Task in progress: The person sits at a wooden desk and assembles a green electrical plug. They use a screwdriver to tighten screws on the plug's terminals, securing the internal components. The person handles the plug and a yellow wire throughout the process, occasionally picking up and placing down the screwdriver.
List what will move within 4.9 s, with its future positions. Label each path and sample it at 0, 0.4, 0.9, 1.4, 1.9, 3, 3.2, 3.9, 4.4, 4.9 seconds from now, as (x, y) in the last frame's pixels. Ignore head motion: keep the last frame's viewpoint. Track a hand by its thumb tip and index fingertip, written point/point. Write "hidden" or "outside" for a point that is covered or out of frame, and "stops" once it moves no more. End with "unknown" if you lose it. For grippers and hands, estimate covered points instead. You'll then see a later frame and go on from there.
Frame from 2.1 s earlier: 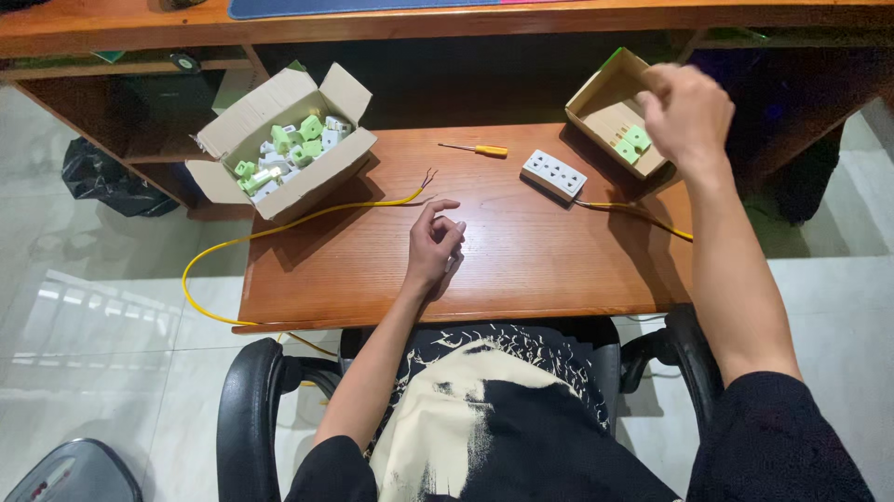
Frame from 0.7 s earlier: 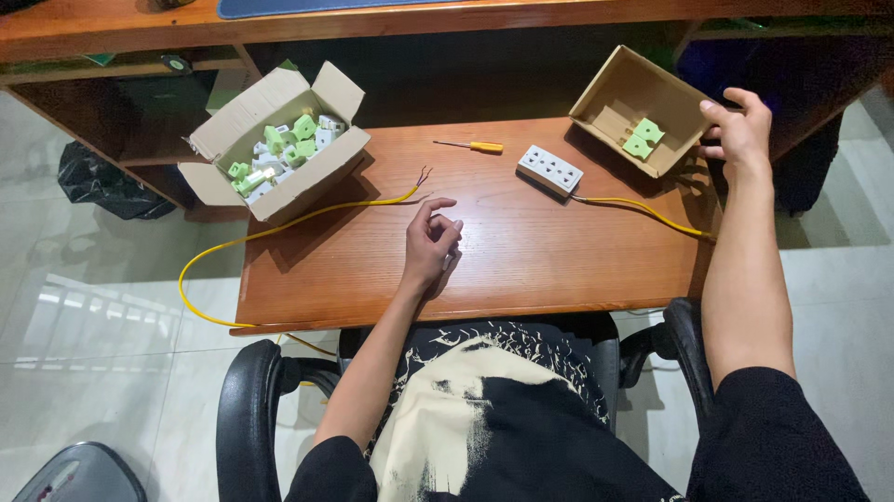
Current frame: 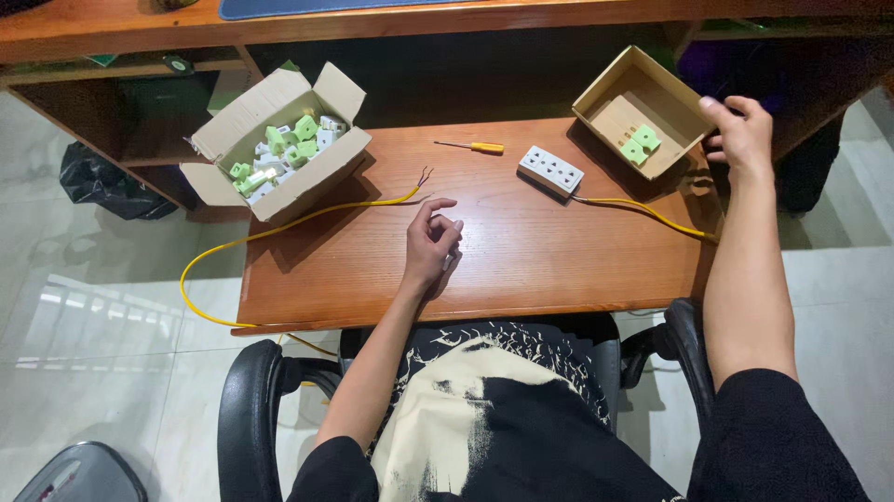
yellow-handled screwdriver: (472, 145) (472, 145) (470, 146) (462, 169) (464, 169) (464, 171) (463, 170) (462, 170) (472, 174) (495, 198)
green plug body: hidden hidden hidden hidden (386, 164) (453, 198) (453, 198) (458, 204) (454, 202) (446, 199)
left hand: (462, 222)/(456, 205) (470, 231)/(466, 216) (439, 217)/(438, 195) (302, 163)/(295, 156) (371, 164)/(378, 159) (457, 206)/(453, 193) (461, 209)/(454, 194) (460, 217)/(453, 198) (454, 212)/(442, 186) (452, 210)/(447, 204)
right hand: (701, 100)/(720, 97) (685, 60)/(682, 61) (474, 185)/(471, 150) (462, 193)/(461, 170) (465, 197)/(463, 176) (466, 197)/(464, 178) (465, 197)/(464, 179) (471, 199)/(465, 180) (477, 194)/(474, 177) (503, 187)/(505, 190)

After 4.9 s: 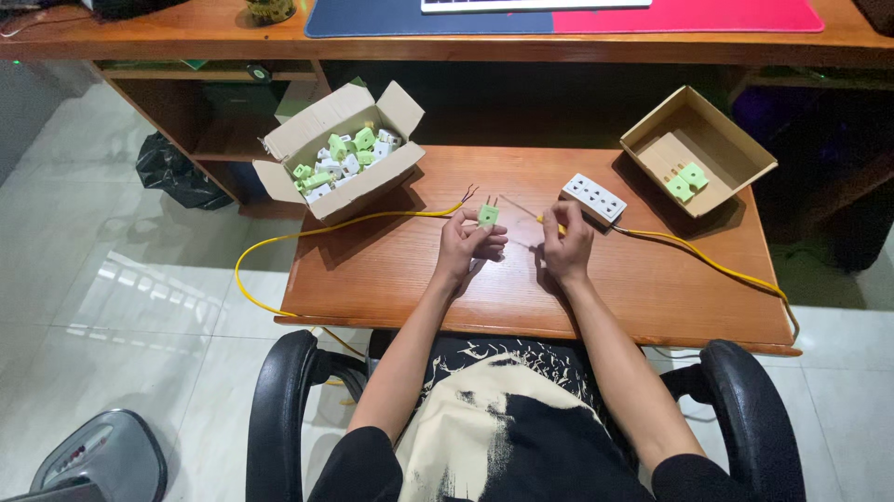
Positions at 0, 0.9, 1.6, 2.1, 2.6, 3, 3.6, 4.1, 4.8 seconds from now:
yellow-handled screwdriver: (536, 218) (528, 230) (517, 216) (522, 214) (519, 217) (516, 217) (523, 218) stops
right hand: (544, 209)/(547, 212) (529, 229)/(533, 231) (508, 216)/(515, 216) (519, 218)/(520, 212) (506, 218)/(523, 215) (509, 211)/(519, 214) (523, 216)/(530, 216) (529, 226)/(516, 200) (523, 221)/(524, 206)

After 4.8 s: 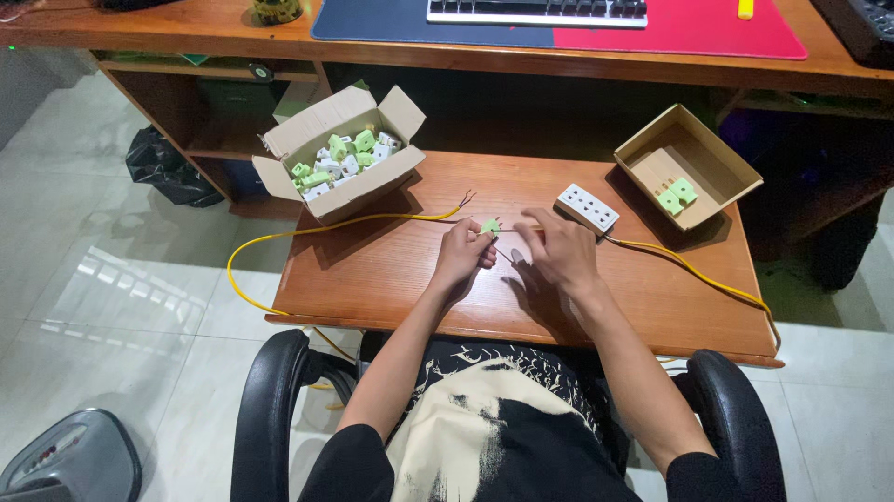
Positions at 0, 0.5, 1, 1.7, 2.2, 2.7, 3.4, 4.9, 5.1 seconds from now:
yellow-handled screwdriver: (521, 229) (524, 228) (524, 229) (526, 227) (528, 230) (527, 228) (530, 229) (539, 216) (547, 203)
right hand: (520, 228)/(521, 214) (527, 241)/(521, 202) (527, 238)/(518, 203) (529, 243)/(520, 202) (527, 228)/(519, 210) (520, 235)/(517, 212) (516, 234)/(519, 206) (517, 234)/(519, 222) (498, 241)/(489, 221)

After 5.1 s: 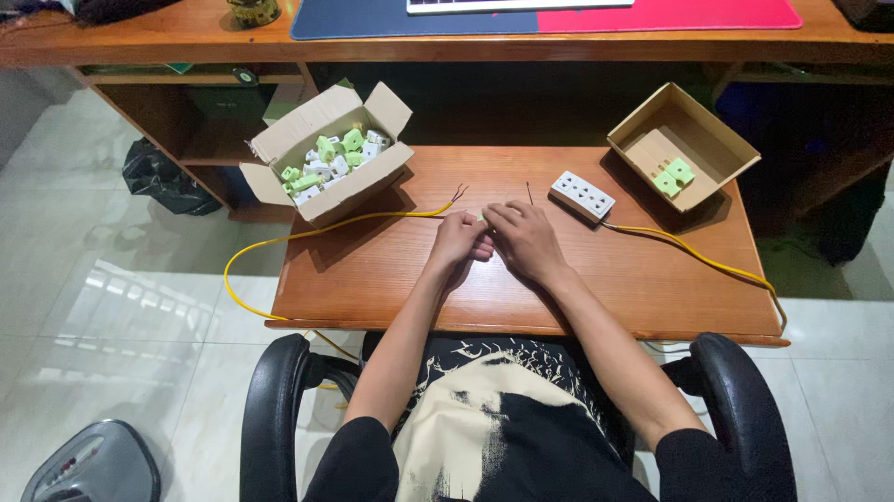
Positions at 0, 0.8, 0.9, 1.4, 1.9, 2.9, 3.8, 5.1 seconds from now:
left hand: (488, 223)/(486, 230) (489, 211)/(490, 213) (489, 212)/(490, 212) (487, 208)/(490, 203) (495, 220)/(492, 207) (491, 212)/(487, 203) stops
right hand: (494, 234)/(484, 214) (496, 224)/(488, 205) (495, 225)/(488, 204) (495, 223)/(492, 204) (502, 221)/(503, 220) (498, 225)/(500, 203) (505, 210)/(503, 195) (504, 218)/(503, 208)

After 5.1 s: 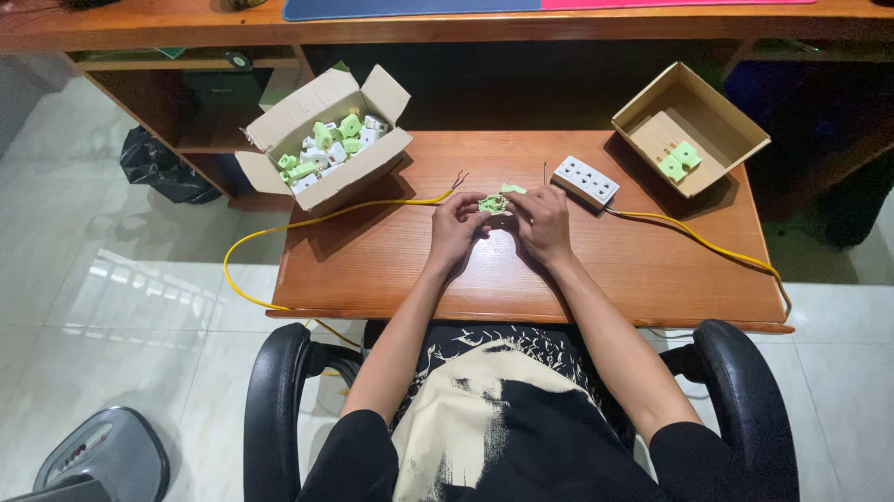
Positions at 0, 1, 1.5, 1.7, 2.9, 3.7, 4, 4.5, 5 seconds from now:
yellow-handled screwdriver: (543, 180) (543, 180) (543, 180) (546, 189) (509, 234) (507, 222) (521, 221) stops
green plug body: (492, 205) (490, 225) (488, 219) stops
brass plug pin: hidden hidden hidden (482, 224) (491, 234) (476, 214) stops
left hand: (490, 212)/(484, 193) (498, 227)/(500, 217) (485, 224)/(483, 217) (488, 226)/(484, 218) (503, 240)/(503, 226) (479, 212)/(477, 203) stops
right hand: (506, 204)/(504, 194) (504, 219)/(499, 216) (508, 218)/(506, 216) (521, 206)/(520, 205) (497, 228)/(498, 230) (507, 219)/(510, 222) (525, 207)/(526, 217) stops

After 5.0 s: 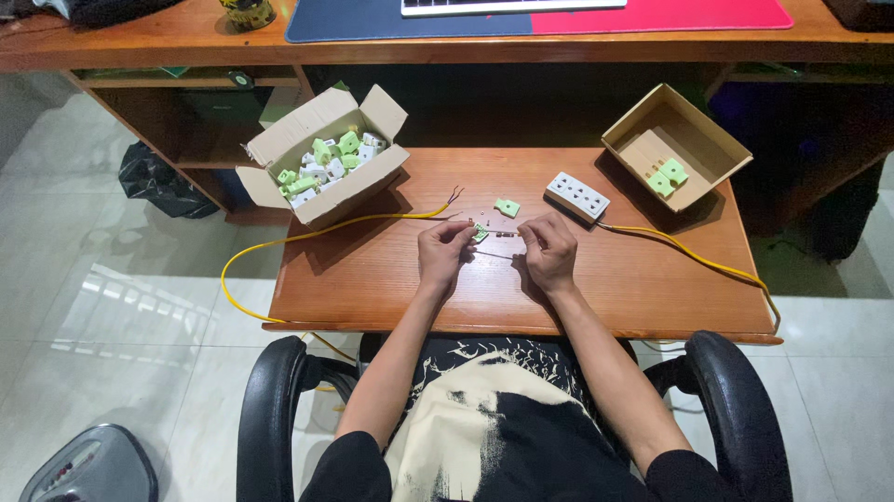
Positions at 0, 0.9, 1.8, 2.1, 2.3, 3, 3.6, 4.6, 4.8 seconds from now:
left hand: (475, 227)/(470, 222) (477, 228)/(472, 222) (477, 230)/(472, 224) (480, 230)/(470, 214) (483, 233)/(474, 215) (486, 239)/(475, 217) (491, 243)/(483, 216) (484, 232)/(489, 223) (483, 234)/(483, 223)
right hand: (517, 223)/(520, 231) (521, 222)/(520, 225) (522, 229)/(524, 210) (531, 221)/(531, 204) (539, 218)/(533, 204) (543, 213)/(536, 208) (542, 215)/(532, 206) (528, 218)/(521, 214) (532, 217)/(526, 213)

